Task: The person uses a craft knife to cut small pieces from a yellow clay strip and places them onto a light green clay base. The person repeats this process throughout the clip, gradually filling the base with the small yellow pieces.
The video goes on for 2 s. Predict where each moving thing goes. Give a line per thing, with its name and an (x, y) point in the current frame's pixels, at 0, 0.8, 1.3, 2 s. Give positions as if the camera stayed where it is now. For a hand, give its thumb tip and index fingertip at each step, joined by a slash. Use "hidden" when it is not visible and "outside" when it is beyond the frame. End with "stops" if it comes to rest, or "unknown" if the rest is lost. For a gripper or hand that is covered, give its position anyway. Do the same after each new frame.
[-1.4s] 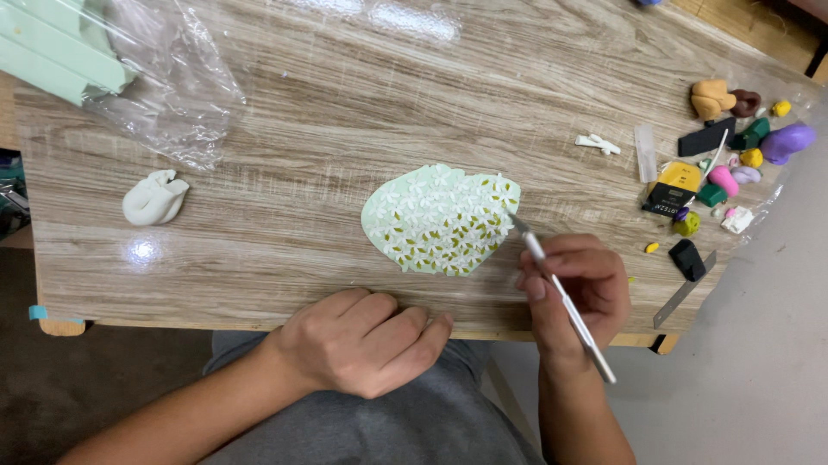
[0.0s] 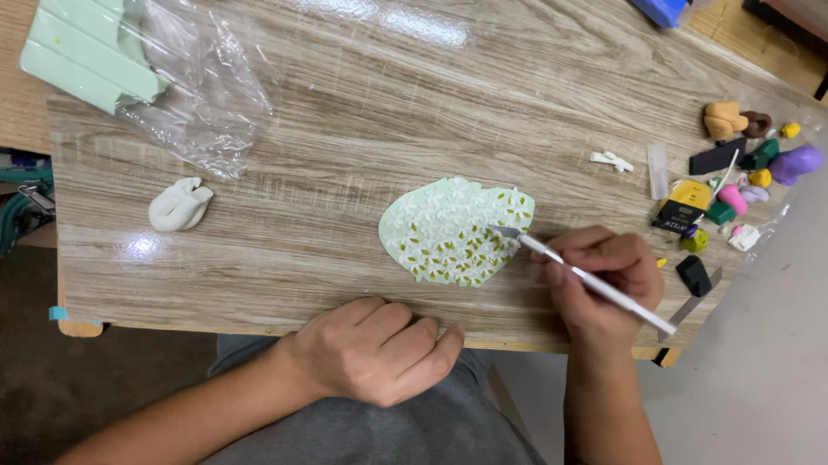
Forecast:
silver craft knife: (582, 276) (543, 293) (538, 296) (597, 374)
right hand: (553, 265)/(584, 269) (517, 277)/(544, 287) (513, 277)/(539, 293) (576, 326)/(601, 346)

